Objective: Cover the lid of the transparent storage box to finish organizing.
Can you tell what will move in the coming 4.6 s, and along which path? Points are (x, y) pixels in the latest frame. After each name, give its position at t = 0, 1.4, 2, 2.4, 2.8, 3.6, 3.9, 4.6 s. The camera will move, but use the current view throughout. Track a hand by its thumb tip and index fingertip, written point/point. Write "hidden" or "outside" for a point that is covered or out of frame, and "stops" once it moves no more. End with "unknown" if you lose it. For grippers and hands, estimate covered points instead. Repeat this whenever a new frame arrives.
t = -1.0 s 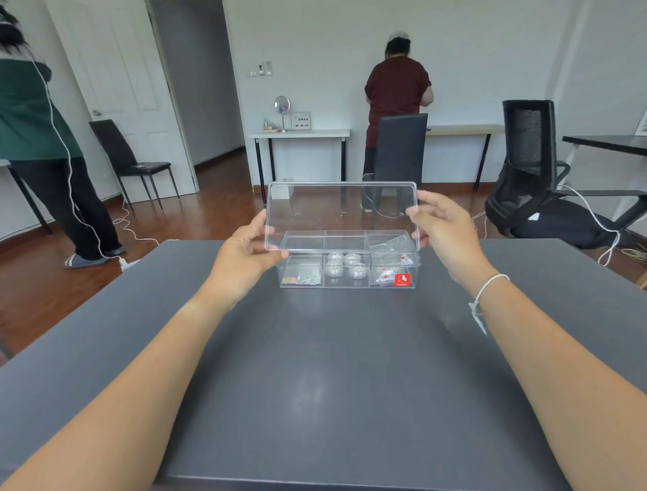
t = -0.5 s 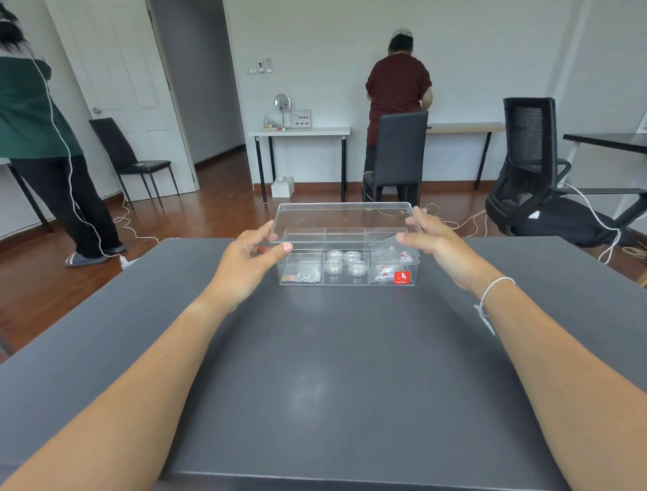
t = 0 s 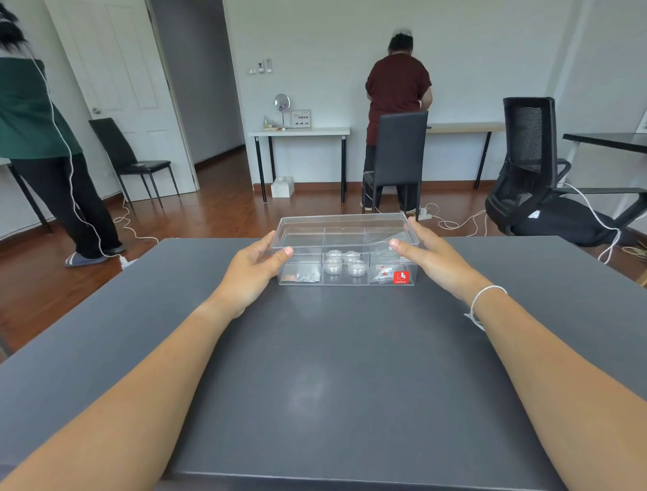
left hand: (291, 252)/(292, 229) (297, 241)/(288, 228) (297, 248)/(287, 229) (298, 261)/(293, 232) (298, 262)/(290, 237) (297, 267)/(289, 236) (297, 266)/(285, 236) (295, 270)/(274, 235)
right hand: (390, 238)/(405, 213) (398, 228)/(408, 217) (395, 236)/(407, 225) (383, 262)/(405, 225) (384, 263)/(403, 231) (389, 253)/(400, 233) (388, 252)/(397, 230) (387, 266)/(413, 228)

